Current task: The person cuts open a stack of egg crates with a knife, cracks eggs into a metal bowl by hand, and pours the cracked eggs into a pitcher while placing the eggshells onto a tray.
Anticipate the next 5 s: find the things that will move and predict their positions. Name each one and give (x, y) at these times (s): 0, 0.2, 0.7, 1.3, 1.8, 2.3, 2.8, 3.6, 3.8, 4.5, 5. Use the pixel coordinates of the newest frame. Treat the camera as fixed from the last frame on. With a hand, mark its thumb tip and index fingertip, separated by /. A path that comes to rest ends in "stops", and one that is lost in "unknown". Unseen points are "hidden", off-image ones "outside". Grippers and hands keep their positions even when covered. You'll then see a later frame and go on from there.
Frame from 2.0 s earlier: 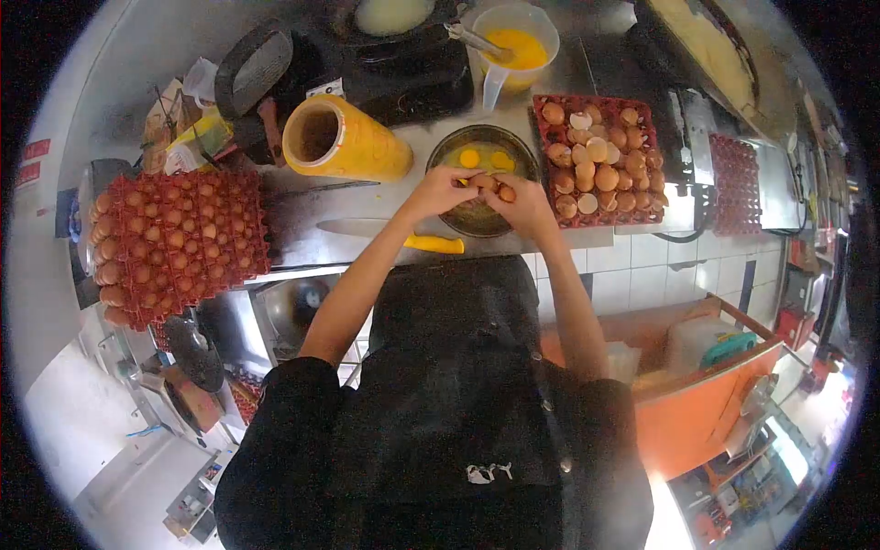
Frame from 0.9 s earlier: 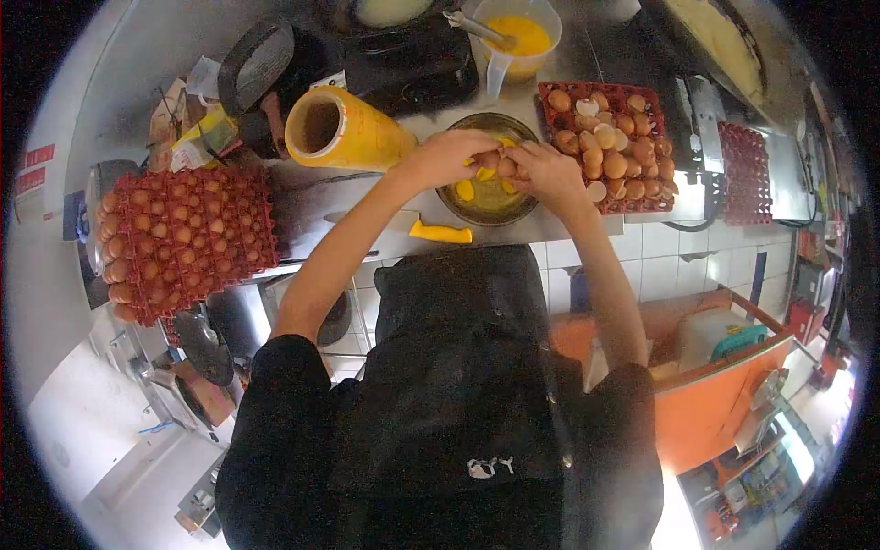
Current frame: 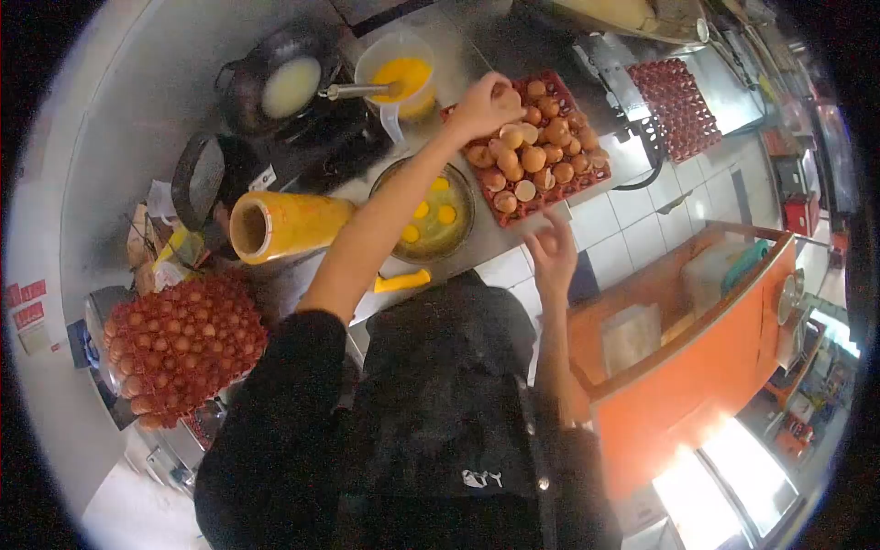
metal bowl: (422, 209) (422, 209) (422, 209) (422, 209) (422, 209) (422, 209) (422, 209) (480, 134) (484, 75) (421, 10) outside
brown egg: (547, 243) (575, 315) hidden hidden (532, 322) (442, 245) (370, 254) (335, 314) (334, 318) (344, 362) (342, 359)
brown egg: hidden hidden hidden hidden (140, 420) (403, 251) (364, 279) (342, 335) (342, 337) (354, 376) (351, 374)
left hand: (522, 116)/(506, 91) (545, 100)/(528, 77) (225, 320)/(197, 286) (147, 400)/(133, 392) (145, 412)/(131, 404) (384, 235)/(410, 233) (356, 247)/(368, 240) (322, 312)/(329, 304) (320, 315)/(327, 307) (330, 358)/(339, 354) (325, 355)/(338, 350)
right hand: (524, 236)/(545, 216) (564, 299)/(579, 291) (581, 290)/(581, 282) (530, 297)/(531, 287) (525, 314)/(527, 312) (433, 254)/(439, 231) (452, 241)/(465, 229) (530, 158)/(527, 145) (532, 105)/(530, 93) (455, 37)/outside (447, 3)/outside

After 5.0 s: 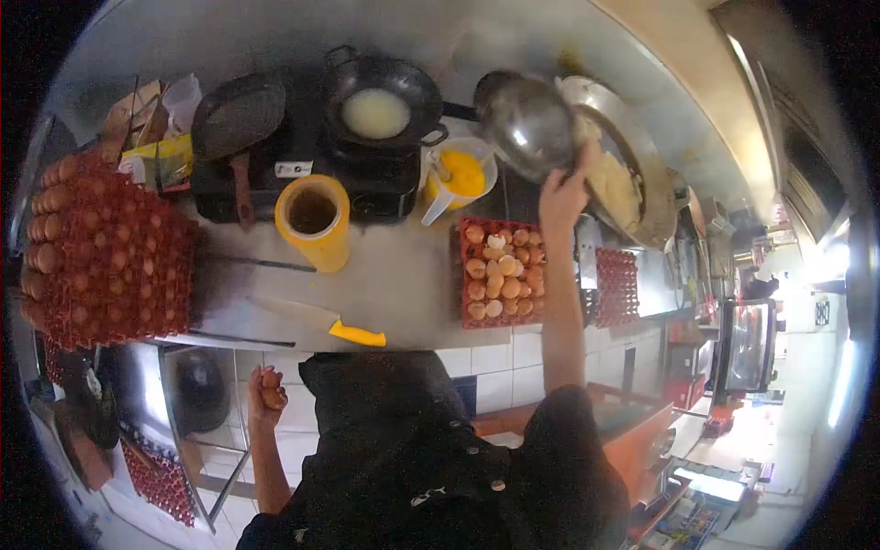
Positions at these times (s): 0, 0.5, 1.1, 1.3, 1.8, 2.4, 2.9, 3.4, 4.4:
metal bowl: (527, 125) (536, 152) (407, 286) stops
brown egg: (270, 379) (280, 378) (315, 329) (373, 304) (440, 312) (463, 299) (438, 295) (432, 316) (420, 306)
brown egg: (274, 399) (280, 396) (306, 354) (357, 326) (400, 316) (414, 299) stops
left hand: (254, 368)/(269, 369) (264, 364)/(281, 364) (305, 316)/(323, 320) (367, 291)/(379, 302) (408, 282)/(421, 297) (408, 263)/(430, 286) (397, 260)/(413, 283) (413, 294)/(416, 286) (403, 304)/(409, 287)
right hand: (563, 170)/(594, 143) (545, 193)/(575, 181) (422, 323)/(433, 310) (418, 326)/(432, 318) (425, 323)/(444, 297) (450, 303)/(473, 284) (425, 301)/(443, 281) (415, 311)/(425, 296) (408, 306)/(414, 293)

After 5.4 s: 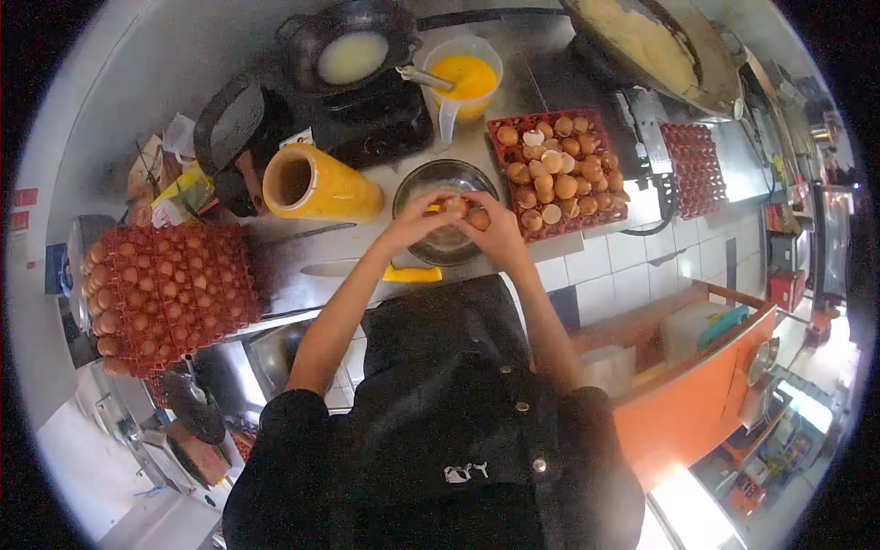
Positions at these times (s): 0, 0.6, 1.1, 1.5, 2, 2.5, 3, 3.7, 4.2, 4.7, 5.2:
brown egg: (477, 219) (570, 302) (532, 306) (499, 310) (456, 314) (462, 256) (476, 222) (468, 224) (461, 216) (474, 221) hidden
brown egg: (454, 206) (515, 150) hidden hidden hidden hidden hidden hidden hidden hidden hidden
brown egg: hidden hidden hidden hidden (86, 336) (416, 245) (438, 221) (445, 215) (439, 211) (440, 221) (364, 248)
left hand: (456, 215)/(457, 198) (527, 160)/(514, 136) (502, 227)/(499, 195) (102, 308)/(94, 300) (97, 317)/(85, 306) (402, 221)/(426, 233) (430, 201)/(450, 209) (439, 227)/(449, 204) (429, 217)/(447, 195) (452, 209)/(456, 210) (366, 269)/(373, 238)
right hand: (463, 222)/(469, 194) (555, 288)/(568, 277) (535, 281)/(542, 262) (460, 268)/(467, 242) (439, 318)/(460, 297) (452, 264)/(474, 238) (466, 227)/(482, 208) (450, 225)/(457, 205) (467, 229)/(466, 207) (455, 220)/(461, 198) (491, 230)/(493, 221)

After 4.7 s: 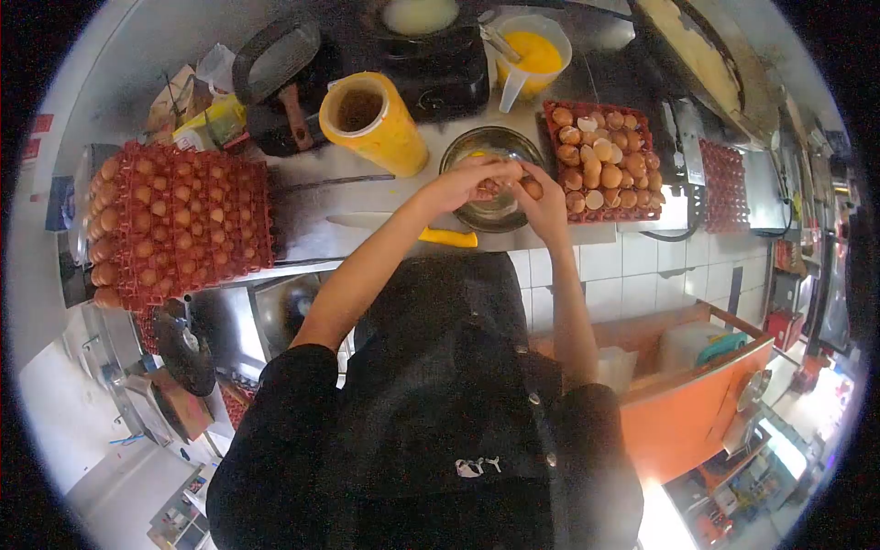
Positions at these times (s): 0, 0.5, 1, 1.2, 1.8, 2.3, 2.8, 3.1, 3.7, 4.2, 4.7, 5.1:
brown egg: (531, 188) hidden hidden hidden hidden (557, 251) (563, 206) (543, 179) (523, 187) (514, 192) (518, 201) (538, 199)
brown egg: (495, 183) (424, 192) (102, 255) (108, 249) stops
brown egg: hidden hidden hidden hidden hidden hidden (507, 203) (513, 178) (499, 172) (494, 180) (491, 190) (514, 181)
left hand: (513, 172)/(514, 174) (425, 212)/(433, 184) (104, 270)/(87, 255) (91, 263)/(78, 247) (102, 240)/(98, 225) (97, 202)/(87, 186) (503, 181)/(524, 191) (505, 147)/(526, 170) (499, 178)/(501, 165) (487, 192)/(491, 171) (477, 198)/(491, 179) (507, 182)/(507, 176)
right hand: (512, 184)/(520, 165) (543, 202)/(545, 193) (543, 208)/(548, 197) (533, 205)/(539, 194) (538, 232)/(543, 218) (542, 247)/(560, 241) (552, 211)/(567, 193) (537, 186)/(559, 165) (506, 183)/(510, 171) (496, 189)/(506, 176) (508, 206)/(510, 184) (518, 197)/(533, 176)

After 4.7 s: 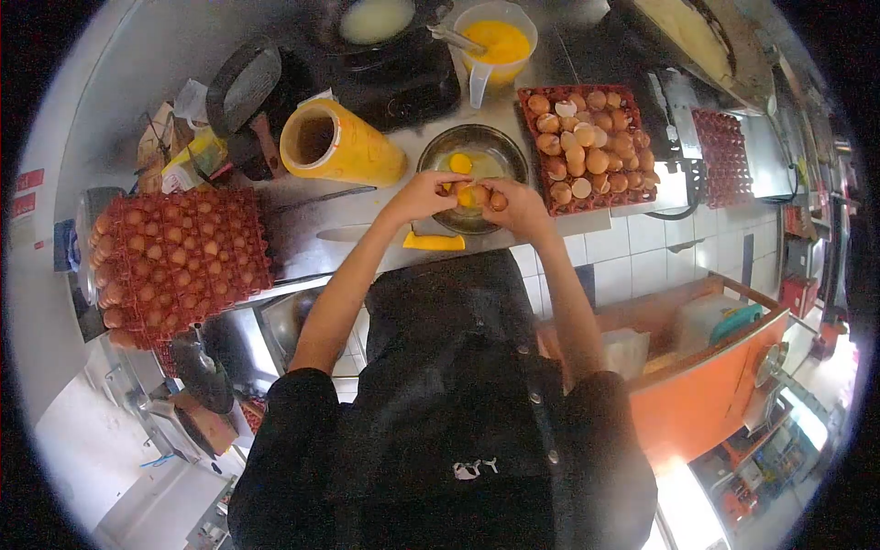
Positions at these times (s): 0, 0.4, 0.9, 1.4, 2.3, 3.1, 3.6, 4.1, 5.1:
brown egg: (496, 201) (515, 198) hidden hidden hidden (476, 199) (501, 191) (494, 190) (493, 182)
brown egg: (467, 192) (488, 182) (594, 100) hidden hidden hidden hidden hidden hidden
brown egg: hidden hidden hidden hidden (69, 279) (458, 200) (458, 189) (473, 179) (475, 179)
left hand: (454, 203)/(467, 181) (481, 185)/(482, 177) (598, 117)/(595, 95) (121, 221)/(114, 182) (72, 294)/(58, 265) (451, 163)/(478, 187) (464, 170)/(468, 173) (466, 193)/(470, 167) (468, 189)/(474, 171)
right hand: (486, 208)/(486, 184) (493, 199)/(507, 175) (583, 276)/(592, 269) (593, 280)/(609, 270) (471, 282)/(486, 264) (467, 203)/(490, 183) (503, 183)/(502, 171) (475, 194)/(484, 173) (478, 188)/(486, 176)

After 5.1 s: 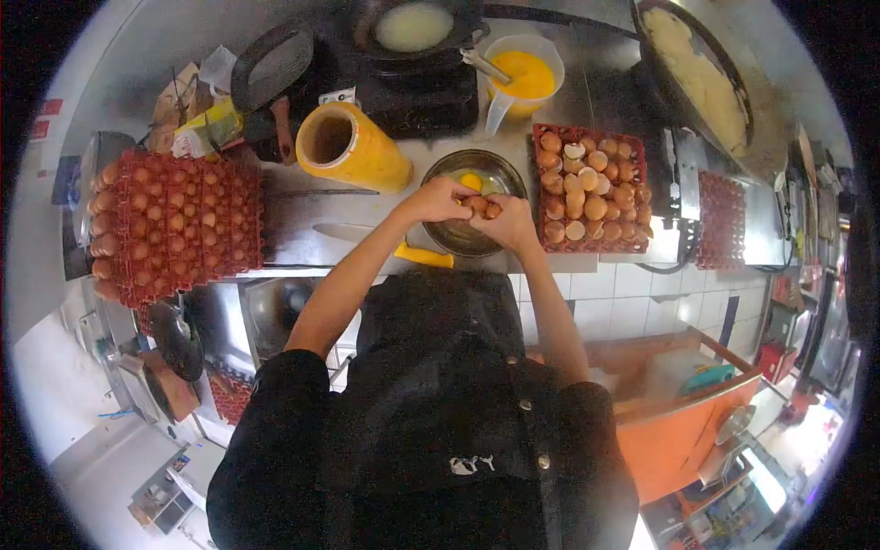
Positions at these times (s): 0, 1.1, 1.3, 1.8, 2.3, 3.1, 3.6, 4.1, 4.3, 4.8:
brown egg: (492, 210) (525, 226) (578, 253) hidden hidden (520, 317) hidden hidden hidden hidden
brown egg: (476, 205) (505, 209) (575, 188) (628, 176) hidden hidden hidden hidden hidden hidden
left hand: (467, 213)/(476, 196) (503, 216)/(506, 197) (580, 202)/(580, 183) (632, 196)/(636, 178) (99, 266)/(87, 249) (90, 228)/(76, 216) (654, 176)/(667, 160) (665, 193)/(674, 176) (556, 328)/(604, 300) (120, 155)/(119, 157)
right hand: (477, 214)/(487, 204) (502, 220)/(522, 202) (565, 237)/(580, 231) (562, 370)/(564, 367) (503, 267)/(508, 254) (515, 302)/(514, 299) (619, 345)/(616, 344) (616, 391)/(610, 379) (604, 332)/(607, 323) (604, 305)/(614, 287)

